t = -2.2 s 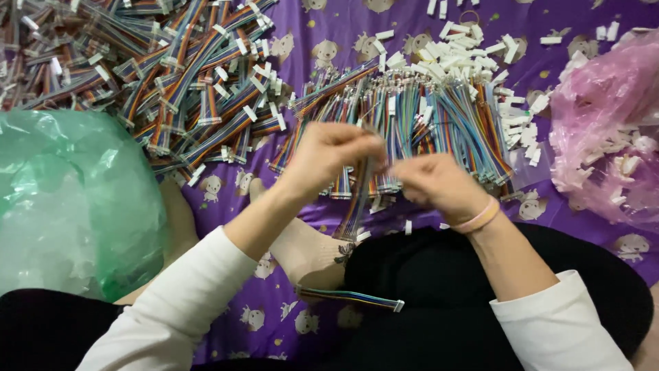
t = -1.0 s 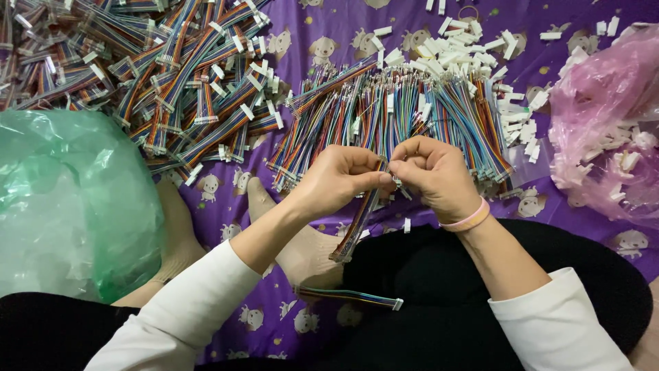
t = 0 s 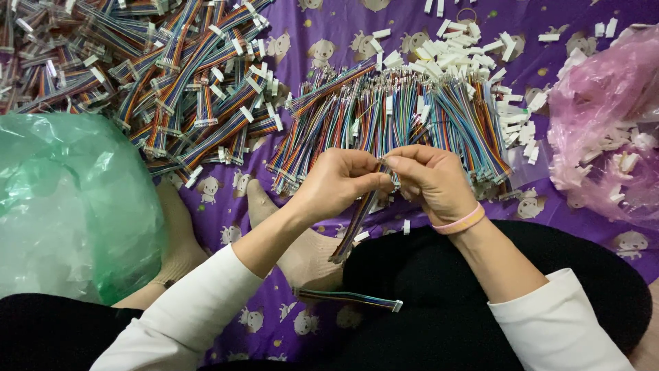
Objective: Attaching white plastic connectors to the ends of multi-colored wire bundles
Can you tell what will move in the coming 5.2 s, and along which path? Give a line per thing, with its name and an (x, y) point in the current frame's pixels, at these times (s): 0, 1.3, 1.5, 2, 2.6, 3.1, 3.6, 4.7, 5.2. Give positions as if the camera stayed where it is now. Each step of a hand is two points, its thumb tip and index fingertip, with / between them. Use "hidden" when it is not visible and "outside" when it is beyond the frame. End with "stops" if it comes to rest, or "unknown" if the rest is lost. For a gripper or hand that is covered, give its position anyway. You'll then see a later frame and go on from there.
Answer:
multi-colored ribbon wire bundle: (362, 209) (357, 210) (357, 209) (360, 208) (357, 207) (351, 204) (339, 202) (337, 196) (326, 199)
white plastic connector: hidden hidden hidden hidden hidden hidden (392, 164) (388, 171) (388, 179)
left hand: (391, 181)/(393, 179) (389, 177)/(391, 177) (390, 177)/(390, 176) (393, 176)/(393, 177) (395, 177)/(396, 179) (386, 176)/(387, 177) (383, 187)/(385, 185) (382, 188)/(386, 186) (375, 195)/(375, 195)
right hand: (389, 162)/(388, 157) (386, 150)/(376, 160) (384, 146)/(371, 157) (391, 149)/(380, 158) (390, 150)/(381, 162) (391, 152)/(385, 161) (391, 170)/(385, 146) (388, 174)/(379, 170) (395, 180)/(385, 169)

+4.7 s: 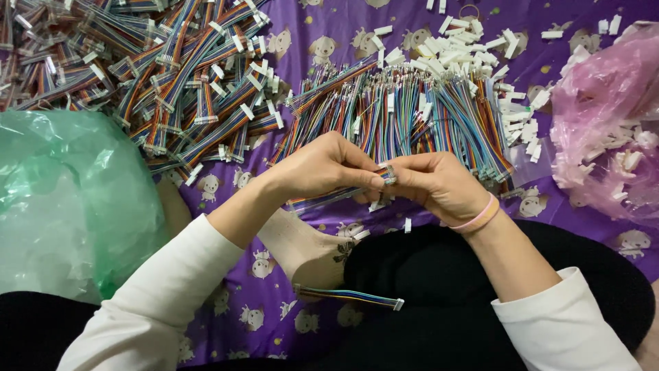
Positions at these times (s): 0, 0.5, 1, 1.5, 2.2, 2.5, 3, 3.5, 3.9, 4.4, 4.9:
multi-colored ribbon wire bundle: (336, 195) (325, 198) (320, 200) (319, 199) (320, 201) (318, 201) (321, 204) (318, 198) stops
white plastic connector: (387, 169) (388, 177) (385, 182) (382, 180) (383, 182) (381, 181) (382, 184) (378, 181) stops
left hand: (381, 186)/(385, 185) (374, 194)/(375, 194) (368, 194)/(374, 195) (370, 194)/(369, 196) (368, 198)/(370, 198) (367, 199)/(368, 201) (368, 199)/(370, 199) (367, 193)/(363, 195) stops
right hand: (387, 173)/(379, 168) (395, 179)/(384, 168) (393, 184)/(381, 173) (387, 185)/(378, 173) (388, 185)/(375, 171) (382, 185)/(370, 168) stops

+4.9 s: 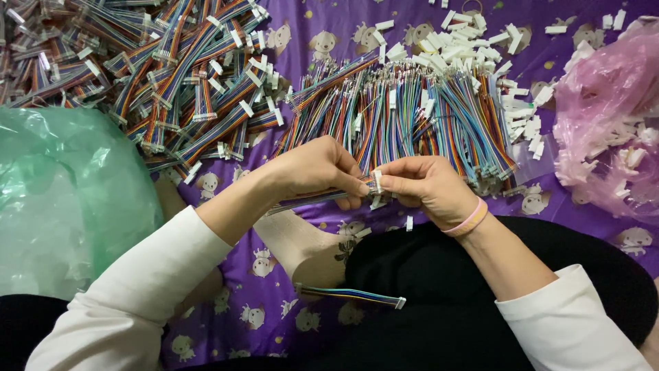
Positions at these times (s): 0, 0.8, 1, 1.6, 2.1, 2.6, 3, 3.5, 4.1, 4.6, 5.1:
multi-colored ribbon wire bundle: (320, 196) (321, 196) (321, 199) (329, 187) (332, 183) (354, 159) (372, 139) (396, 112) (361, 135) (362, 151) (368, 200)
white plastic connector: (378, 181) (378, 177) (381, 177) (381, 174) (379, 171) hidden hidden hidden (378, 195) (365, 203) (343, 249)
left hand: (365, 194)/(364, 194) (368, 185)/(368, 186) (370, 183)/(370, 189) (376, 180)/(369, 193) (371, 178)/(360, 193) (356, 207)/(348, 176) (396, 199)/(382, 186) (394, 155)/(403, 164) (365, 106)/(377, 112) (372, 106)/(381, 117) (399, 177)/(399, 180)
right hand: (383, 182)/(379, 174) (378, 178)/(376, 170) (381, 178)/(380, 171) (380, 173)/(381, 167) (379, 168)/(378, 163) (393, 156)/(391, 161) (383, 174)/(375, 189) (390, 174)/(388, 176) (377, 188)/(391, 200) (376, 189)/(389, 211) (395, 147)/(386, 151)

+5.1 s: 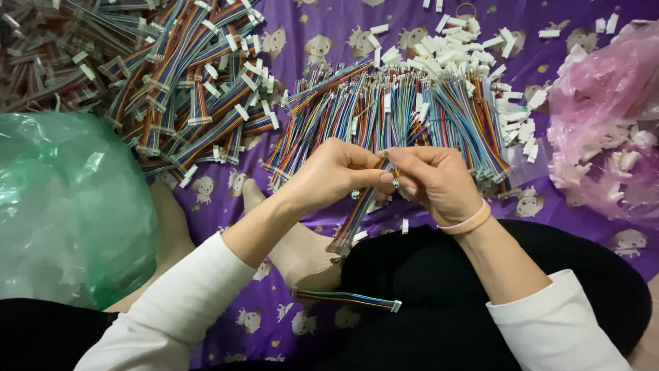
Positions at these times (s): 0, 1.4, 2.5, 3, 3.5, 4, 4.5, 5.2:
multi-colored ribbon wire bundle: (362, 204) (358, 213) (356, 217) (358, 214) (356, 212) (346, 198) (343, 203) (319, 200)
white plastic connector: (338, 253) (337, 266) (333, 268) (338, 264) (337, 260) (316, 232) (304, 233) (260, 221)
white plastic connector: hidden hidden hidden hidden hidden (397, 172) (390, 174) (383, 181)
left hand: (393, 181)/(393, 184) (390, 185)/(383, 191) (391, 189)/(377, 195) (391, 183)/(380, 189) (387, 180)/(381, 184) (384, 171)/(388, 170) (380, 184)/(385, 183) (363, 196)/(366, 197)
right hand: (389, 151)/(379, 155) (386, 163)/(380, 159) (373, 164)/(366, 165) (380, 153)/(369, 155) (380, 153)/(367, 159) (395, 180)/(379, 137) (382, 181)/(378, 166) (391, 184)/(383, 173)

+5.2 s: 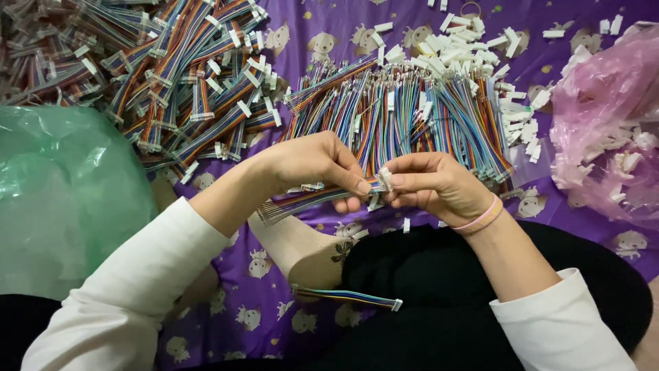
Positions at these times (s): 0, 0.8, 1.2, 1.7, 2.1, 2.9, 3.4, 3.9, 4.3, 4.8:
multi-colored ribbon wire bundle: (321, 197) (319, 196) (317, 195) (316, 196) (316, 194) (313, 198) (313, 197) (312, 195) (316, 190) (321, 183)
white plastic connector: (386, 178) (383, 181) (382, 181) (382, 182) (381, 180) (377, 182) (375, 182) (372, 188) (376, 178) (378, 175)
left hand: (367, 193)/(369, 194) (367, 193)/(367, 194) (365, 192)/(365, 193) (364, 196)/(364, 197) (365, 192)/(364, 194) (363, 198)/(359, 198) (360, 195)/(357, 196) (357, 191)/(358, 195) (359, 185)/(361, 193) (363, 176)/(363, 188)
right hand: (393, 182)/(385, 170) (391, 185)/(383, 177) (388, 184)/(381, 174) (387, 186)/(381, 177) (387, 183)/(382, 175) (381, 183)/(376, 175) (378, 184)/(374, 175) (369, 192)/(369, 180) (373, 182)/(374, 173) (373, 178)/(375, 169)

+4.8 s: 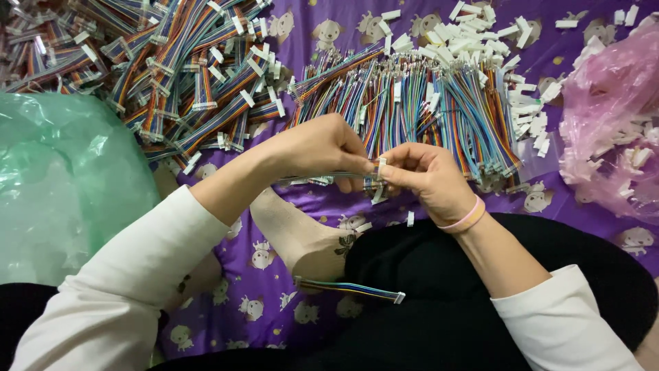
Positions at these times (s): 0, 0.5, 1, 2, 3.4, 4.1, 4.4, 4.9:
multi-colored ribbon wire bundle: (324, 176) (328, 176) (328, 176) (331, 170) (225, 15) stops
white plastic connector: (382, 168) (383, 169) (382, 171) (387, 163) outside stops
handful of white plastic connectors: (528, 117) (528, 117) (528, 117) (528, 117) (528, 117) (534, 98) (544, 100) (623, 92)
left hand: (367, 169)/(368, 182) (364, 158)/(367, 171) (371, 171)/(367, 187) (367, 152)/(365, 162) (387, 201)/(375, 203) (384, 200)/(377, 203) (384, 193)/(376, 196) (376, 187)/(356, 158)
right hand: (377, 171)/(379, 162) (381, 170)/(381, 161) (379, 173)/(381, 164) (386, 162)/(385, 157) (525, 130)/(542, 89) (498, 113)/(500, 77) (511, 95)/(516, 106) (654, 55)/(629, 50)

